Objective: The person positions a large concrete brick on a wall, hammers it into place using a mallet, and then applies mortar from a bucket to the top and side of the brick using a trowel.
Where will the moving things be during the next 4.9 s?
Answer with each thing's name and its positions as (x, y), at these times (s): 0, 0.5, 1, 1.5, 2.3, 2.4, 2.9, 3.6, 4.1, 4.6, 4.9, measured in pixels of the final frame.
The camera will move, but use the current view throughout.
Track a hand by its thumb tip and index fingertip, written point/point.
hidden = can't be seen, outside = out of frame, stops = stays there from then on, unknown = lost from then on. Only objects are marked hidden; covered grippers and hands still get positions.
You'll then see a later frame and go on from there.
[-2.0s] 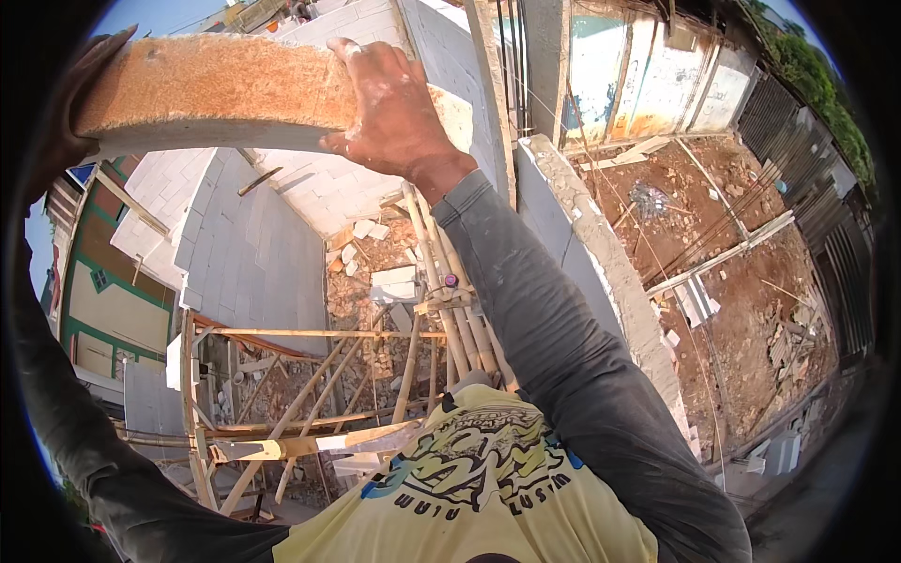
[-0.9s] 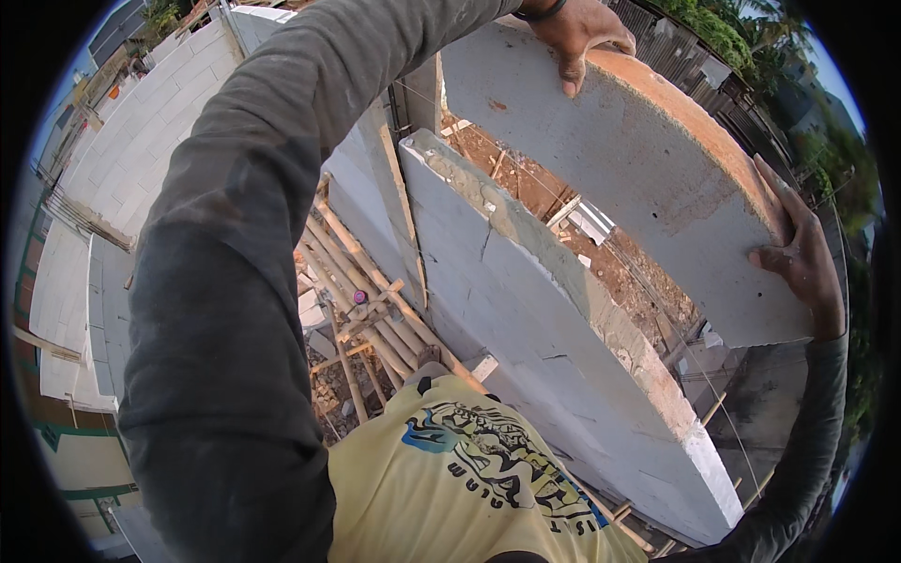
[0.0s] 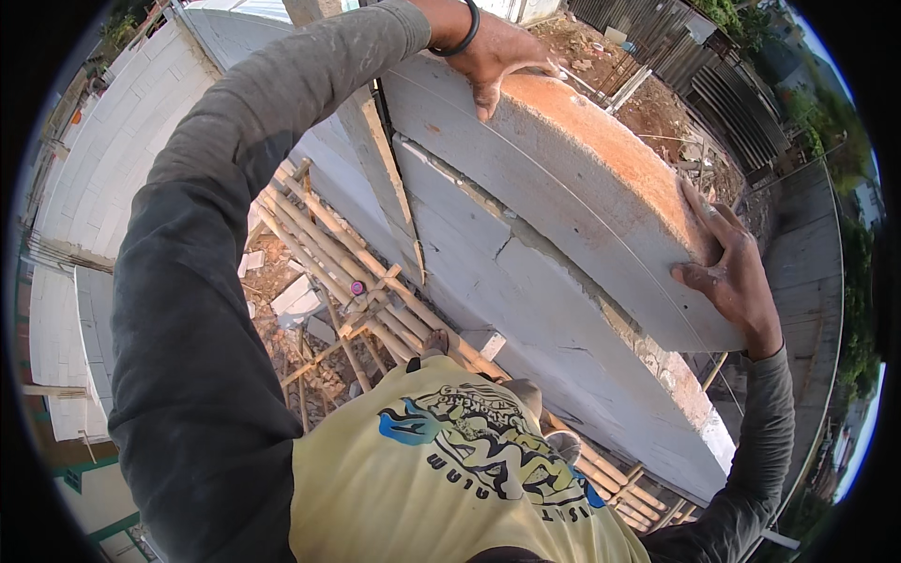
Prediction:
large grey concrete block with orange-stained edge: (577, 197) (558, 198) (556, 198) (556, 200) (592, 210) (596, 211) (602, 217) (565, 194) (558, 189) (536, 174) (540, 176)
left hand: (485, 117)/(560, 74) (466, 120)/(537, 75) (472, 119)/(539, 79) (477, 127)/(547, 89) (468, 131)/(531, 74) (469, 131)/(532, 74) (481, 129)/(537, 74) (542, 118)/(561, 59) (510, 119)/(517, 67) (444, 100)/(488, 56) (455, 97)/(498, 60)
right hand: (678, 279)/(689, 180) (661, 284)/(681, 190) (654, 290)/(678, 196) (655, 297)/(678, 201) (658, 292)/(680, 204) (659, 293)/(682, 206) (676, 303)/(698, 228) (696, 300)/(714, 219) (651, 243)/(665, 165) (641, 263)/(656, 181) (641, 264)/(657, 183)

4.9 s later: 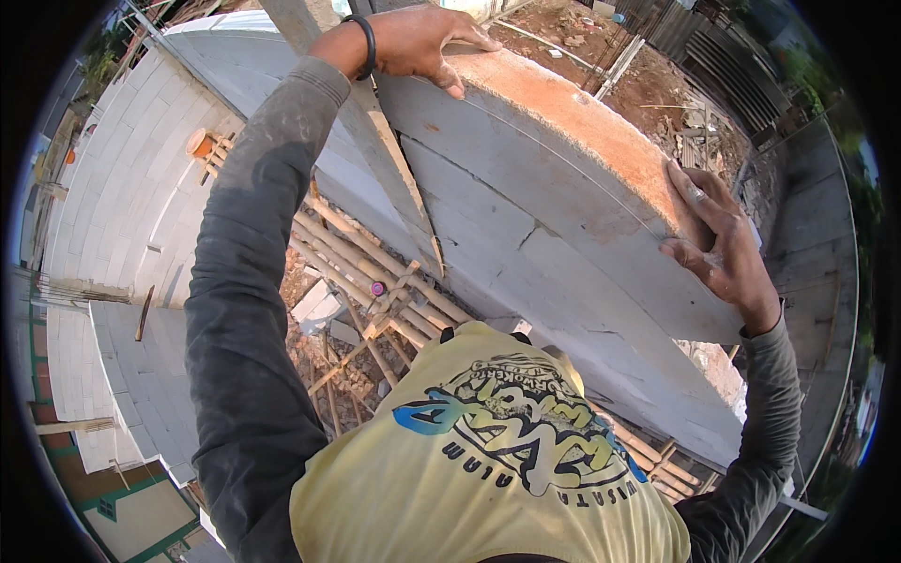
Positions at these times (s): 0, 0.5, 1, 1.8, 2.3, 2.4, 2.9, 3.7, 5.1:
large grey concrete block with orange-stained edge: (556, 166) (557, 153) (556, 178) (562, 175) (559, 174) (570, 186) (623, 223) (657, 254) (631, 235)
left hand: (454, 88)/(495, 44) (479, 45)/(476, 12) (576, 52)/(569, 5) unknown
right hand: (669, 253)/(679, 166) (666, 253)/(675, 164) (668, 251)/(678, 163) (667, 250)/(676, 163) (664, 247)/(674, 159) (668, 247)/(677, 160) (723, 235)/(709, 171) (745, 335)/(746, 260) (755, 349)/(756, 273)

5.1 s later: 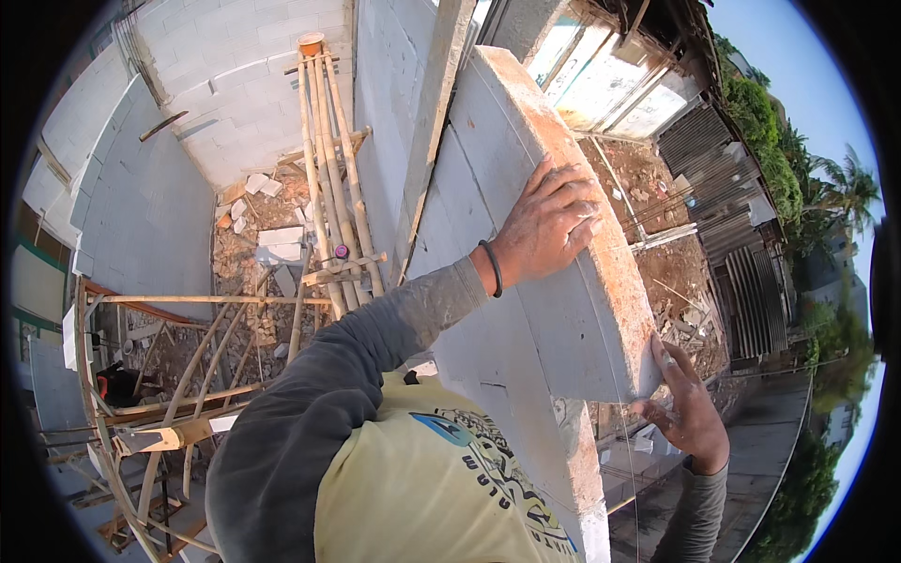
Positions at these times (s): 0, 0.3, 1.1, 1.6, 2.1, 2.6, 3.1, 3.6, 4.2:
large grey concrete block with orange-stained edge: (556, 239) (546, 192) (526, 171) (534, 176) (558, 203) (551, 233) (550, 234) (554, 217) (525, 178)
left hand: (591, 228)/(594, 210) (547, 163)/(547, 129) (456, 127)/(463, 115) (471, 154)/(466, 138) (469, 82)/(464, 79) (478, 49)/(483, 55) (483, 54)/(475, 55) (490, 64)/(469, 59) (582, 220)/(590, 193)
right hand: (634, 411)/(659, 341) (623, 363)/(661, 298) (606, 326)/(646, 273) (606, 361)/(661, 306) (620, 388)/(665, 323) (614, 392)/(663, 330) (621, 394)/(662, 329) (639, 365)/(675, 310) outside/(596, 27)

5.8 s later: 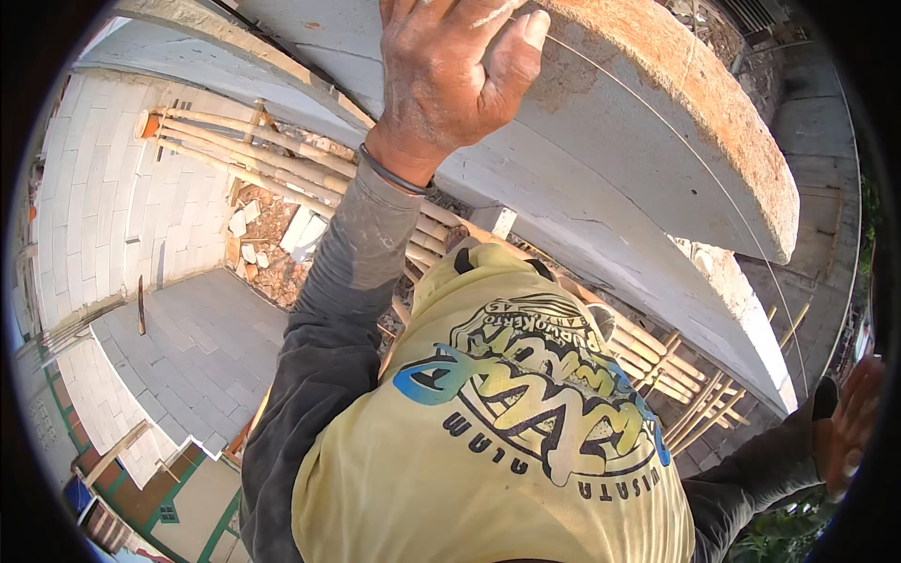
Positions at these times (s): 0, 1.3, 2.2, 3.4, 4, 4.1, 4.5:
large grey concrete block with orange-stained edge: (605, 106) hidden hidden (552, 36) (562, 46) (547, 42) (525, 32)
hatchet-style hammer with wooden handle: (287, 252) (287, 252) (302, 198) hidden outside outside hidden
left hand: (476, 13)/outside (397, 236)/(387, 242) (409, 259)/(406, 264) (630, 62)/(610, 9) (627, 49)/(617, 8) (628, 46)/(619, 7) (618, 47)/(614, 5)
right hand: (817, 478)/(819, 450) (586, 299)/(595, 283) (528, 274)/(532, 267) unknown

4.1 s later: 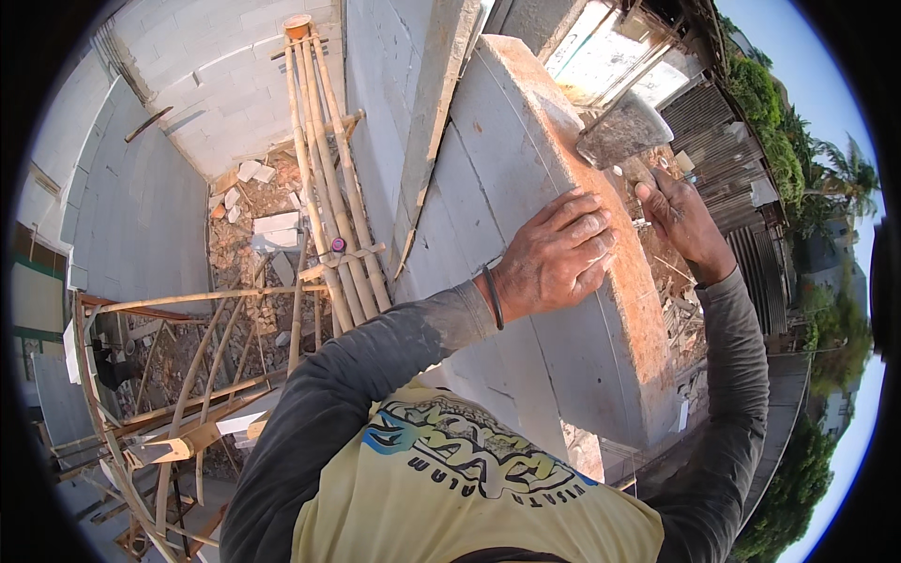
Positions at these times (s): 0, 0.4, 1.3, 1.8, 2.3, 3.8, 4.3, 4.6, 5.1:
large grey concrete block with orange-stained edge: (563, 232) (561, 223) (569, 242) (571, 271) (571, 251) (565, 246) (565, 238) (563, 238) (560, 245)
hatchet-style hammer with wooden handle: (631, 148) (628, 94) (684, 176) (691, 232) (678, 225) (674, 301) (706, 247) (656, 208) (653, 199)
left hand: (602, 257)/(612, 234) (596, 255)/(610, 232) (583, 192)/(590, 175) (592, 190)/(587, 172) (581, 182)/(588, 169) (614, 248)/(608, 239) (573, 177)/(587, 163) (558, 152)/(567, 142) (565, 152)/(572, 140)
right hand: (639, 186)/(648, 194) (632, 140)/(645, 165) (692, 218)/(689, 242) (696, 280)/(688, 289) (683, 277)/(680, 292) (682, 357)/(686, 356) (713, 303)/(707, 317) (665, 253)/(671, 267) (658, 240)/(670, 261)

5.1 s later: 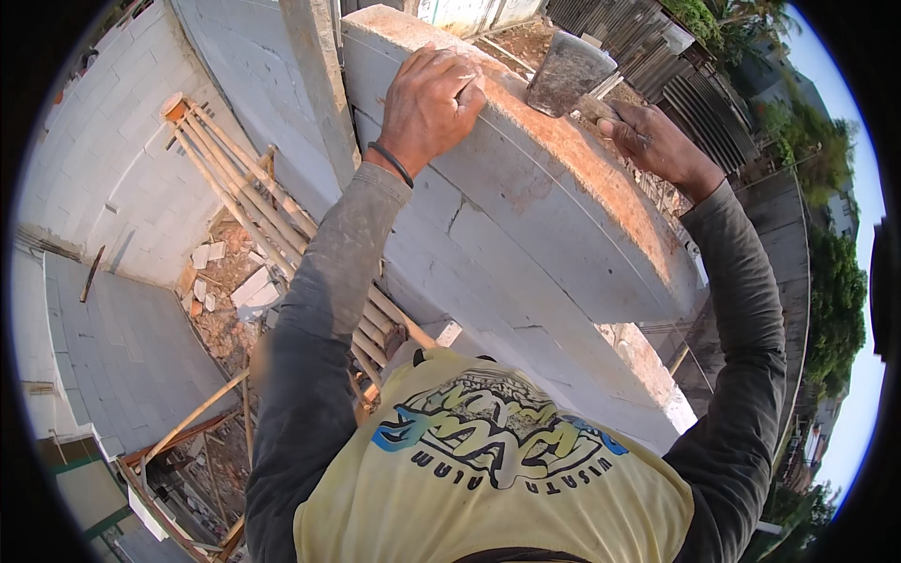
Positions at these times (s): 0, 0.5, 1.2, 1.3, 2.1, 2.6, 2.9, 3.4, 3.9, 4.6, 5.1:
large grey concrete block with orange-stained edge: (514, 169) (518, 172) (530, 190) (529, 194) (517, 181) stops
hatchet-style hammer with wooden handle: (579, 87) (594, 108) (768, 459) (698, 493) hidden hidden (486, 349) (413, 330) (365, 307) stops
left hand: (475, 82)/(476, 69) (498, 100)/(504, 85) (571, 175)/(575, 158) (582, 224)/(594, 209) (444, 352)/(435, 348) (410, 377)/(407, 376) (426, 373)/(420, 376) (430, 364)/(422, 363) (415, 367)/(408, 366) (406, 370)/(398, 366) (417, 365)/(410, 366)
right hand: (602, 121)/(623, 136) (617, 143)/(620, 140) (729, 444)/(736, 430) (664, 468)/(663, 462) (476, 461)/(473, 466) (535, 415)/(539, 417) (494, 372)/(500, 368) (427, 347)/(435, 341) (381, 318)/(384, 310) (378, 322)/(371, 308) (451, 364)/(454, 356)

